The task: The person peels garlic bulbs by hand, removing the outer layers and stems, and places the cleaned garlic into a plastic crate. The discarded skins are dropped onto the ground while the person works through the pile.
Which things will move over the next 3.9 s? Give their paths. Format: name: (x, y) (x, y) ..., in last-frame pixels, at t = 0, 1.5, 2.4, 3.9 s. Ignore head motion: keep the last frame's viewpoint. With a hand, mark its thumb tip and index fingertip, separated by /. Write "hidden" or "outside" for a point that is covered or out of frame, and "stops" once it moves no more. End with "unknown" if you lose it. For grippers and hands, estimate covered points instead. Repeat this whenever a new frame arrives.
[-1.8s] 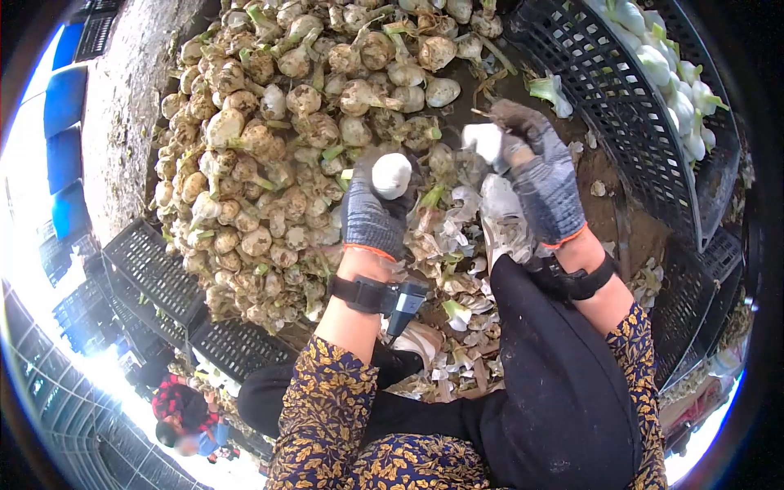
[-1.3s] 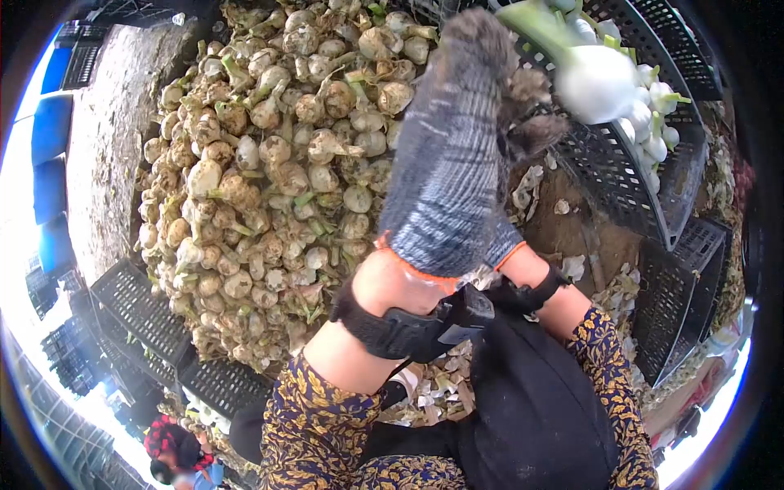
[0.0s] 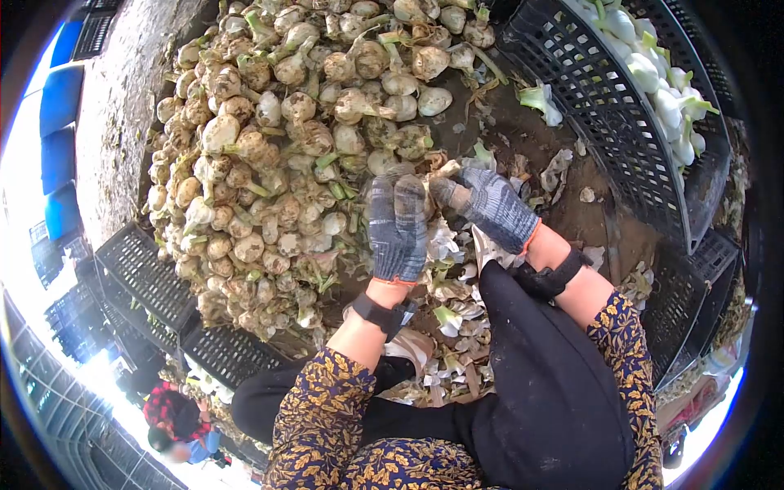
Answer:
garlic bulb: (426, 192) (444, 186) (413, 188) (423, 188)
left hand: (411, 198)/(408, 170) (423, 175)/(433, 167) (395, 169)/(410, 168) (395, 169)/(407, 168)
right hand: (440, 199)/(437, 185) (467, 185)/(463, 182) (500, 147)/(487, 151) (470, 175)/(466, 156)

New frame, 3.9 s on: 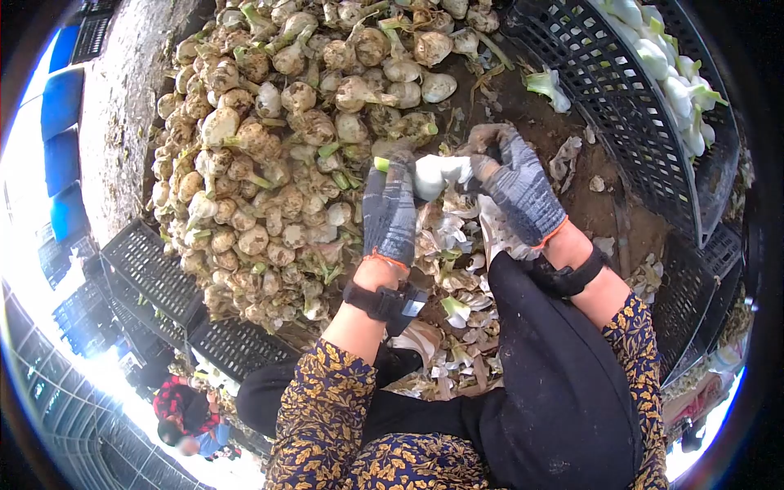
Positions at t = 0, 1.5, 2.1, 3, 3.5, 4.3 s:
garlic bulb: (437, 87) (447, 101) (425, 176) (428, 182) (443, 189) (404, 178)
left hand: (398, 157)/(411, 156) (400, 158)/(395, 143) (409, 173)/(401, 155) (437, 178)/(421, 164) (424, 183)/(435, 172) (385, 158)/(403, 153)
right hand: (476, 162)/(471, 142) (444, 115)/(457, 89) (436, 178)/(435, 167) (459, 173)/(465, 166) (464, 173)/(461, 175) (502, 128)/(481, 127)

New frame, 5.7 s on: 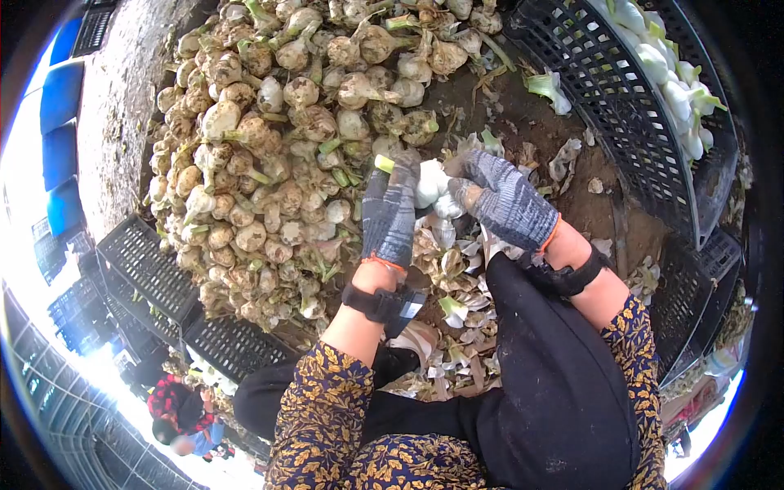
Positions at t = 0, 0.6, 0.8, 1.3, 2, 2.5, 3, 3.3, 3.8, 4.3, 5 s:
garlic bulb: (428, 183) (372, 161) (422, 95) hidden hidden hidden hidden hidden hidden hidden hidden
garlic bulb: hidden hidden hidden hidden (449, 135) (417, 165) (440, 169) (437, 172) (434, 180) (445, 177) (431, 172)
left hand: (408, 159)/(412, 158) (342, 142)/(369, 136) (395, 62)/(418, 65) (360, 103)/(384, 94) (447, 130)/(428, 104) (400, 154)/(391, 139) (424, 162)/(414, 146) (405, 156)/(418, 148) (440, 175)/(418, 157) (424, 169)/(440, 164) (406, 153)/(429, 153)
right hand: (457, 187)/(452, 175) (491, 162)/(489, 141) (489, 154)/(491, 130) (484, 77)/(495, 59) (486, 142)/(484, 127) (470, 170)/(464, 159) (463, 181)/(448, 164) (466, 184)/(464, 172) (469, 176)/(473, 161) (474, 174)/(471, 175) (481, 157)/(465, 160)

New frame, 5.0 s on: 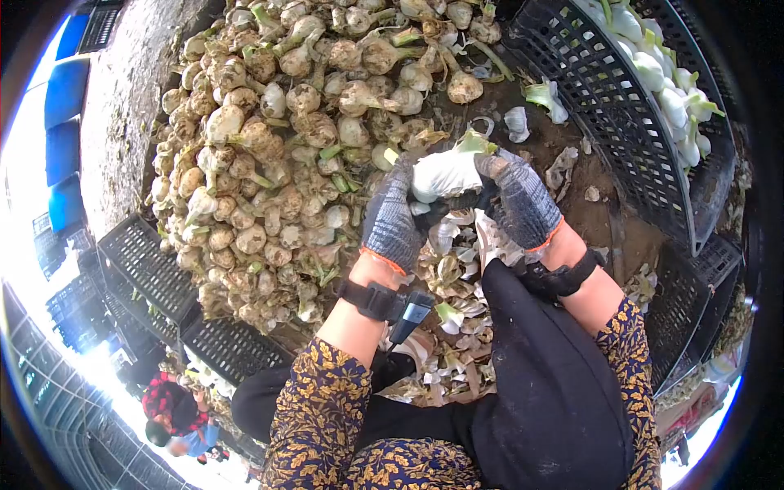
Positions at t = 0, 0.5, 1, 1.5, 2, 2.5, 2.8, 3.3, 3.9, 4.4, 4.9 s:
garlic bulb: (428, 179) (408, 178) (422, 197) (425, 209) (420, 180) (433, 119) outside hidden hidden hidden hidden
garlic bulb: (464, 87) (464, 87) (464, 87) (464, 87) (464, 87) (464, 87) (460, 94) (451, 106) (435, 169) (429, 190) (439, 182)
left hand: (403, 160)/(426, 160) (384, 156)/(402, 151) (414, 189)/(412, 167) (402, 176)/(417, 178) (393, 161)/(405, 159) (411, 88)/(430, 90) (447, 4)/outside (408, 137)/(407, 123) (416, 167)/(404, 147) (395, 165)/(430, 167) (417, 170)/(435, 174)
right hand: (476, 165)/(461, 167) (516, 141)/(500, 136) (437, 184)/(446, 181) (444, 209)/(448, 195) (471, 164)/(468, 139) (490, 159)/(493, 138) (488, 125)/(497, 98) (438, 112)/(458, 97) (451, 178)/(439, 166) (455, 183)/(461, 179) (461, 174)/(460, 166)

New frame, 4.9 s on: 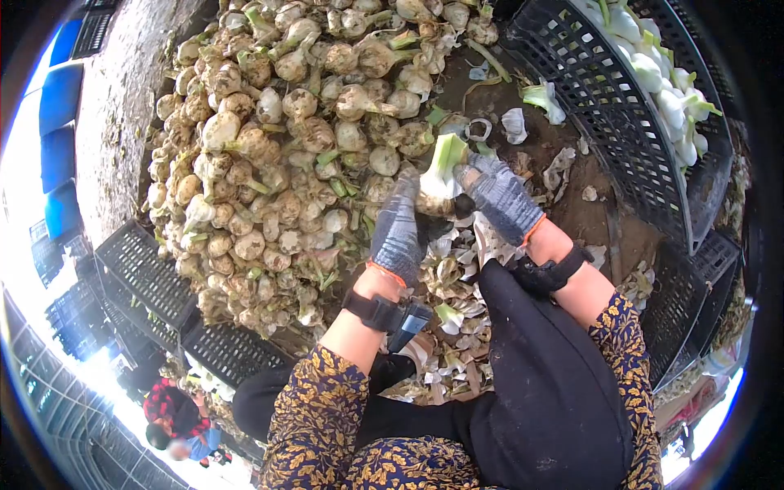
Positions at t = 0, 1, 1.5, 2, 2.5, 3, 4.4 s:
garlic bulb: (439, 187) (416, 183) (409, 205) (422, 212) (421, 214) (425, 218) hidden
left hand: (416, 176)/(434, 179) (392, 165)/(409, 164) (373, 173)/(392, 169) (409, 180)/(417, 175) (413, 196)/(416, 177) (408, 175)/(423, 181) (459, 167)/(459, 154)
right hand: (460, 179)/(459, 171) (484, 160)/(487, 147) (428, 190)/(436, 191) (438, 206)/(439, 209) (454, 197)/(467, 182) (452, 210)/(459, 197) (465, 134)/(467, 100)

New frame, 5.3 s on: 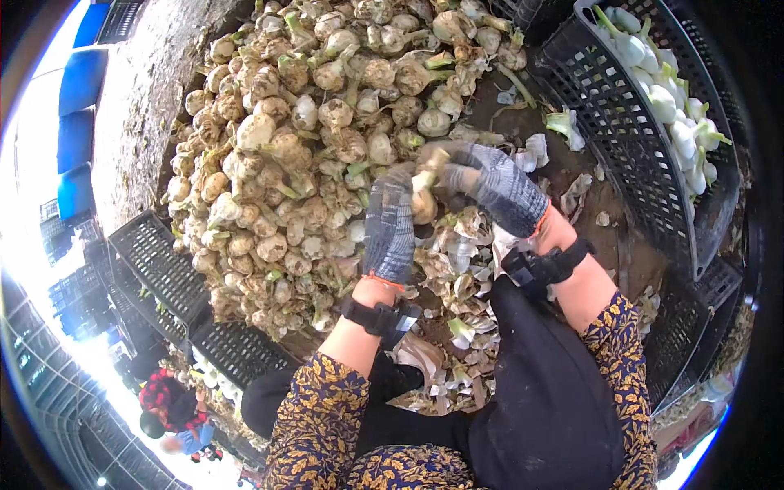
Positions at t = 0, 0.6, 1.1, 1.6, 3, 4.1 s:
garlic bulb: (423, 201) (442, 202) (448, 208) (451, 203) (445, 201) (439, 230)
left hand: (397, 183)/(405, 172) (424, 204)/(413, 185) (425, 185)/(451, 191) (424, 191)/(451, 195) (420, 177)/(452, 177) (420, 199)/(430, 201)
right hand: (443, 174)/(430, 165) (454, 208)/(449, 196) (466, 202)/(470, 190) (474, 194)/(470, 182) (485, 193)/(470, 185) (441, 219)/(445, 232)

